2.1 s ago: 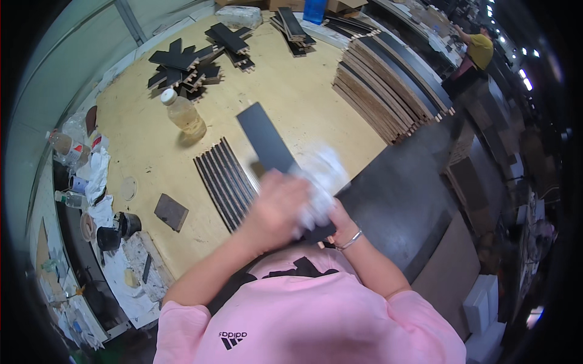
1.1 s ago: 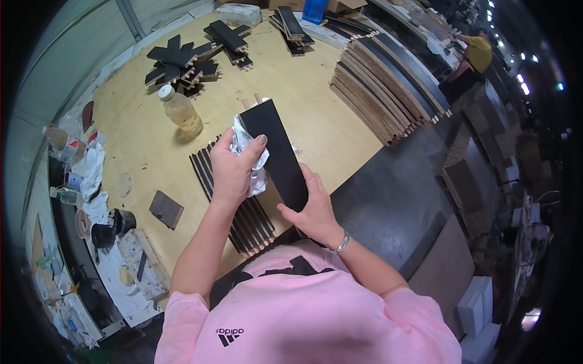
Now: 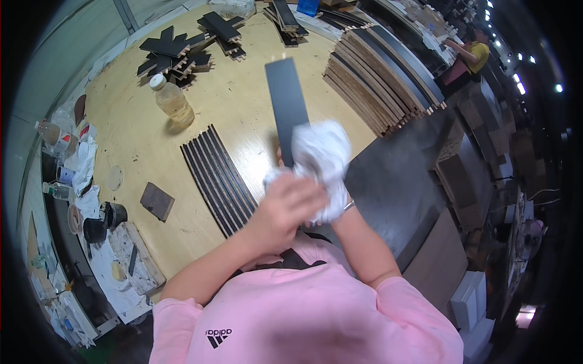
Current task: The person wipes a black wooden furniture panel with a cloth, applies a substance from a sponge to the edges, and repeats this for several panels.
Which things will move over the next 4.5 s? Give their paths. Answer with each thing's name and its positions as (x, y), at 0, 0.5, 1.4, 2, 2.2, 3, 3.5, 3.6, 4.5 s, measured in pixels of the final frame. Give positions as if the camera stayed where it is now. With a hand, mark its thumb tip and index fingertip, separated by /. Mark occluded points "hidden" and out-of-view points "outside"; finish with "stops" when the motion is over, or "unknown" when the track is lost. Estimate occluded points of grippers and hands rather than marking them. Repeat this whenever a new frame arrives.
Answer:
black wooden panel with dowels: (293, 132) (305, 133) (234, 150) (264, 137) (267, 139) (260, 162) (279, 187) (283, 190) (291, 178)
white cloth rag: (319, 168) (242, 170) (231, 172) stops
yellow sponge: (118, 270) (118, 270) (112, 246) (231, 206) (253, 200) (191, 174) (192, 164) (200, 162) (291, 229)
left hand: (294, 215)/(318, 203) (226, 192)/(221, 176) (130, 256)/(113, 251) (241, 226)/(244, 204) (251, 221)/(261, 202) (205, 198)/(202, 172) (210, 184)/(207, 158) (214, 183)/(211, 157) (282, 236)/(300, 224)
right hand: (318, 136)/(291, 146) (327, 129)/(294, 138) (250, 133)/(224, 163) (277, 127)/(254, 143) (283, 125)/(259, 140) (283, 167)/(263, 176) (300, 204)/(285, 208) (302, 204)/(288, 208) (306, 173)/(291, 178)

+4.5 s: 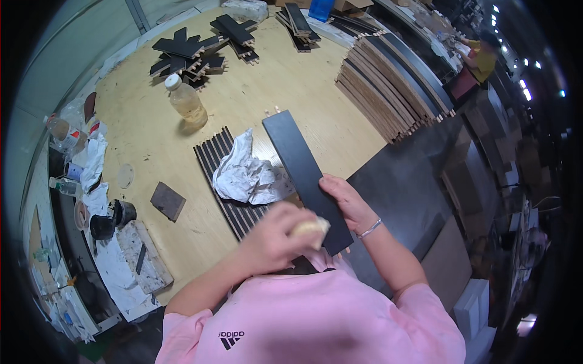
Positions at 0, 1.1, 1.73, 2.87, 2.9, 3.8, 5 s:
black wooden panel with dowels: (307, 182) (314, 141) (302, 176) (297, 179) (297, 178) (318, 146) (298, 174)
white cloth rag: (248, 175) (248, 175) (248, 175) (248, 175) (248, 175) (323, 145) (280, 177)
yellow sponge: (310, 231) (284, 205) (290, 191) (105, 256) (108, 255) (126, 269) (126, 269)
left hand: (297, 238)/(316, 227) (279, 226)/(289, 205) (285, 208)/(301, 193) (116, 254)/(104, 247) (119, 256)/(107, 249) (301, 205)/(318, 194) (279, 202)/(289, 192)
right hand: (322, 178)/(306, 182) (322, 138)/(308, 140) (307, 172)/(292, 190) (305, 179)/(295, 201) (304, 178)/(294, 197) (327, 146)/(318, 152) (299, 166)/(291, 172)

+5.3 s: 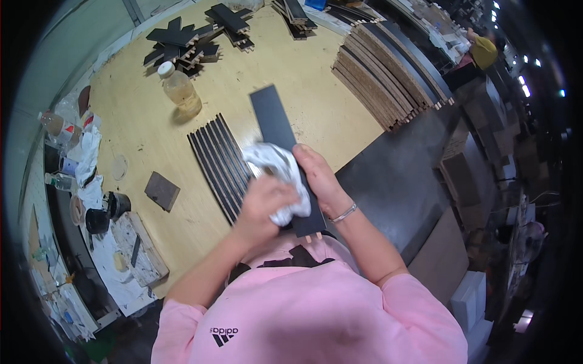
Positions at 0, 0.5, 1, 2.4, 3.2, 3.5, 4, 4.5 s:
black wooden panel with dowels: (287, 159) (292, 168) (293, 176) (344, 142) (354, 147) (344, 137) (361, 114) (352, 99)
white cloth rag: (278, 178) (282, 136) (280, 145) (333, 153) (286, 210) (286, 204) (265, 177) (262, 168)
left hand: (286, 200)/(292, 191) (286, 183)/(296, 169) (273, 158)/(280, 137) (332, 193)/(326, 140) (299, 215)/(294, 205) (297, 213)/(294, 200) (264, 178)/(259, 171) (263, 171)/(253, 157)
right hand: (295, 146)/(286, 157) (309, 150)/(284, 165) (312, 160)/(289, 174) (397, 99)/(367, 84) (408, 96)/(368, 78) (337, 136)/(334, 125) (352, 114)/(358, 104) (344, 95)/(361, 90)

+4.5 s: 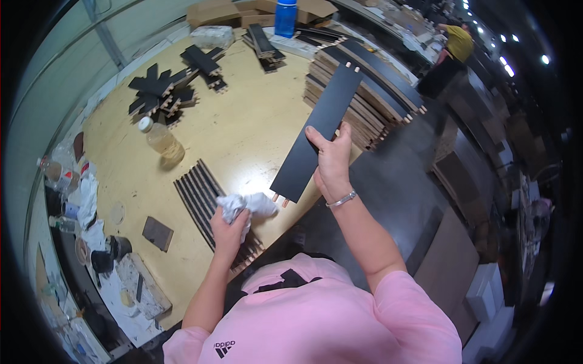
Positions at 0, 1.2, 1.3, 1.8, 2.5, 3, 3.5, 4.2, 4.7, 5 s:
black wooden panel with dowels: (317, 132) (164, 191) (165, 190) (203, 173) (228, 162) (222, 169) (210, 188) (256, 169) (302, 162) (283, 162)
white cloth rag: (242, 207) hidden hidden (226, 191) (226, 191) (226, 191) (226, 191) (244, 194) (309, 179) (250, 197)
yellow sponge: (128, 298) (119, 291) (114, 279) (223, 237) (224, 229) (238, 234) (113, 289) (128, 299) stops
left hand: (244, 209)/(234, 197) (126, 294)/(114, 293) (127, 282)/(113, 278) (227, 253)/(225, 237) (230, 245)/(230, 228) (235, 250)/(235, 232) (123, 295)/(110, 289) (267, 210)/(257, 181) (296, 228)/(316, 217) (246, 228)/(260, 218)
right hand: (307, 129)/(326, 120) (223, 163)/(208, 180) (224, 159)/(203, 180) (248, 155)/(222, 178) (268, 149)/(240, 167) (266, 152)/(235, 171) (266, 159)/(240, 175) (307, 153)/(275, 166) (320, 153)/(292, 165) (303, 158)/(278, 173)

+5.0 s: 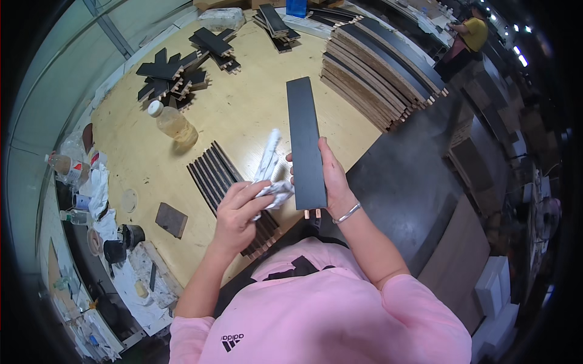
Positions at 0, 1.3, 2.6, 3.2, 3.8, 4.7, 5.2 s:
black wooden panel with dowels: (305, 142) (309, 144) hidden hidden (395, 56) stops
black wooden panel with dowels: (244, 187) (244, 187) hidden hidden (256, 185) (328, 211) (317, 204)
white cloth rag: (270, 180) (249, 182) (213, 238) (214, 243) (257, 238) (195, 203) (195, 203)
clear bottle of yellowish liquid with white cap: (174, 124) (174, 124) (174, 124) (174, 124) (174, 124) (165, 155) (156, 136)
left hand: (263, 213)/(279, 202) (246, 181)/(242, 175) (211, 236)/(198, 236) (218, 239)/(198, 236) (248, 237)/(237, 222) (153, 173)/(145, 155) (143, 129)/(145, 130)
right hand: (322, 139)/(296, 154) (325, 181)/(331, 145) (256, 160)/(262, 165) (214, 158)/(221, 170) (264, 178)/(259, 190) (341, 211)/(331, 211) (329, 207)/(317, 207)

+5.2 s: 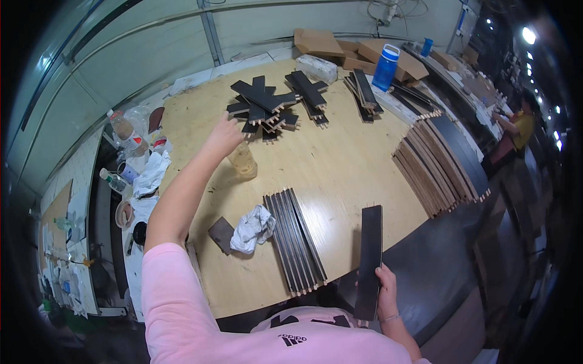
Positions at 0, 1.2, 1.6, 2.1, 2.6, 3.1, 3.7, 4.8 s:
black wooden panel with dowels: (370, 263) (347, 227) (329, 242) (308, 271) (336, 248) (325, 235) (318, 288) (287, 266)
white cloth rag: (253, 228) (331, 297) (335, 285) (309, 256) (307, 218) (270, 202) stops
yellow sponge: (160, 278) (160, 278) (160, 278) (160, 278) (160, 278) (160, 278) (160, 278) (236, 257)
left hand: (229, 142)/(231, 144) (315, 298)/(330, 298) (315, 295)/(322, 290) (298, 255)/(299, 250) (298, 272)/(298, 270) (259, 233)/(252, 216) (286, 299)/(288, 284) (244, 272)/(232, 252)
right hand: (379, 268)/(368, 266) (362, 232)/(338, 240) (350, 236)/(322, 243) (322, 268)/(301, 279) (348, 237)/(323, 245) (343, 233)/(317, 240) (327, 286)/(325, 271) (298, 276)/(297, 281)

